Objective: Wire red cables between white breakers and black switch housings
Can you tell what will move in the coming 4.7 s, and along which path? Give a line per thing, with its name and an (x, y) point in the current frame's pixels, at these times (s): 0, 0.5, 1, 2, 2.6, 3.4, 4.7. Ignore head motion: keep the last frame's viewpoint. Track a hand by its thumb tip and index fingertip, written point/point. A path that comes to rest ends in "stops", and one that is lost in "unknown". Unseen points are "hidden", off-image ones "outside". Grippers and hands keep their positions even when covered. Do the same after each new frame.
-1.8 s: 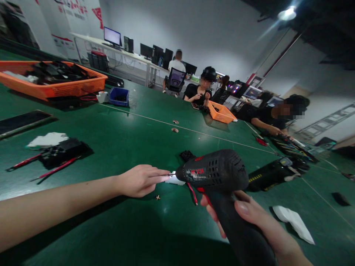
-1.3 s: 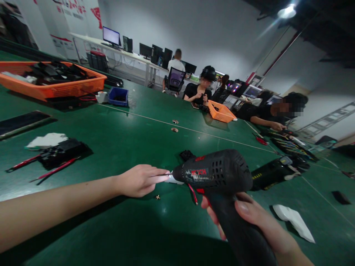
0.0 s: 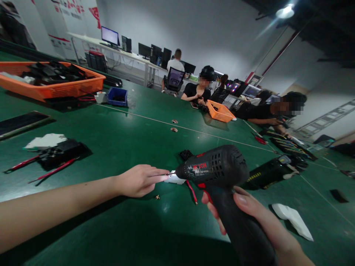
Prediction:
black and red cordless drill: (225, 186) (233, 186) (229, 169) (232, 187) stops
red cable with metal terminal: (192, 191) (192, 191) (192, 191) (192, 191) (193, 187) (192, 186) (196, 183)
right hand: (229, 190)/(204, 197) (243, 191)/(212, 191) (224, 173)/(228, 172) (163, 222)/(155, 203) (192, 193)/(188, 190) (193, 188)/(192, 182) (196, 186)/(196, 185)

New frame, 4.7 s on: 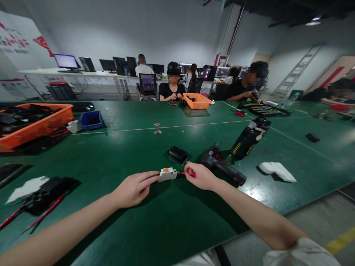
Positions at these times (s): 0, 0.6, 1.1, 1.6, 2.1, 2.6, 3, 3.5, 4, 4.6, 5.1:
red cable with metal terminal: (184, 173) (190, 169) (184, 173) stops

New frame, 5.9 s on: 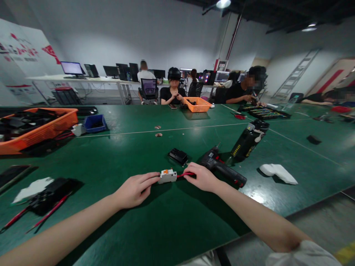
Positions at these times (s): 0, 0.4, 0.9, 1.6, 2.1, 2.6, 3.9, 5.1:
black and red cordless drill: (220, 166) (220, 166) (220, 166) (216, 162) (220, 158) (229, 171) (223, 176) (226, 172)
right hand: (186, 176)/(184, 176) (185, 177)/(183, 174) (186, 175)/(185, 172) (213, 168)/(220, 165) (213, 157)/(216, 160) (229, 168)/(216, 177) (219, 173)/(210, 181) (222, 171)/(210, 172)

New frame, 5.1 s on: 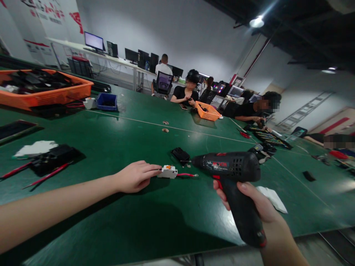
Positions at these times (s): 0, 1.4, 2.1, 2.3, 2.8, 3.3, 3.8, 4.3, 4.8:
black and red cordless drill: (234, 183) (217, 168) stops
white breaker with orange switch: (168, 172) (168, 172) (166, 172) (165, 173) (166, 173) (165, 173) (164, 174) (161, 172) hidden
red cable with metal terminal: (187, 175) (196, 175) (184, 176) (185, 175) (188, 177) (181, 175) (183, 176) (178, 174) (178, 174)
red cable with metal terminal: hidden (159, 171) (156, 171) (155, 172) (159, 173) (147, 171) (134, 168) stops
left hand: (148, 178)/(162, 173) (155, 175)/(159, 167) (155, 174)/(158, 168) (155, 174)/(158, 168) (153, 175)/(161, 164) (155, 181)/(168, 174) (154, 182)/(169, 176) (154, 180)/(167, 173) (154, 182)/(166, 174)
right hand: (232, 181)/(217, 179) (202, 171)/(201, 164) (184, 177)/(181, 175) (183, 177)/(181, 176) (183, 181)/(183, 176) (181, 178)/(179, 177) (184, 176)/(178, 167) (188, 173)/(179, 167) (183, 176)/(176, 167)

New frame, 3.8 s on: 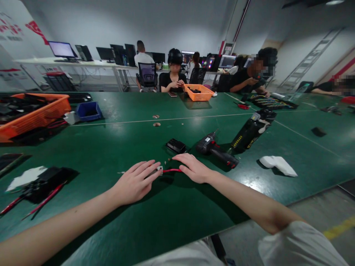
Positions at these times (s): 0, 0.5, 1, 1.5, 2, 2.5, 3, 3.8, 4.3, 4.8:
red cable with metal terminal: (173, 170) (156, 165) stops
black switch housing: (176, 146) (176, 146) (176, 146) (176, 146) (176, 146) (179, 149) (180, 151) (184, 159) (181, 165) (181, 164)
left hand: (150, 181)/(163, 171) (149, 180)/(161, 169) (150, 181)/(160, 171) (153, 177)/(158, 172) (153, 175)/(154, 172) (151, 174)/(152, 171) (145, 169)/(147, 166) stops
right hand: (179, 168)/(172, 160) (183, 164)/(174, 159) (178, 167)/(170, 161) (181, 167)/(176, 163) (188, 159)/(186, 154) (186, 160)/(185, 155) (185, 162)/(187, 158) (192, 150)/(196, 155) (189, 154)/(193, 164) (189, 154)/(193, 166)

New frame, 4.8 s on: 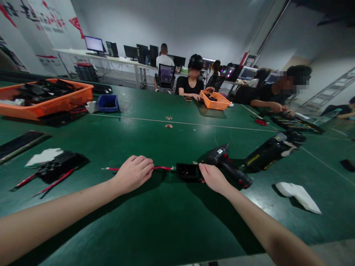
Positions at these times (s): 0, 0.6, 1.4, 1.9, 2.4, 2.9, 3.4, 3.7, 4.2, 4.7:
right hand: (199, 163)/(201, 177) (198, 163)/(200, 178) (195, 167)/(199, 179) (203, 165)/(204, 159) (202, 165)/(203, 165) (196, 165)/(193, 166) (192, 168)/(191, 167) (188, 165)/(184, 164) (180, 162)/(178, 162) (183, 162)/(180, 161)

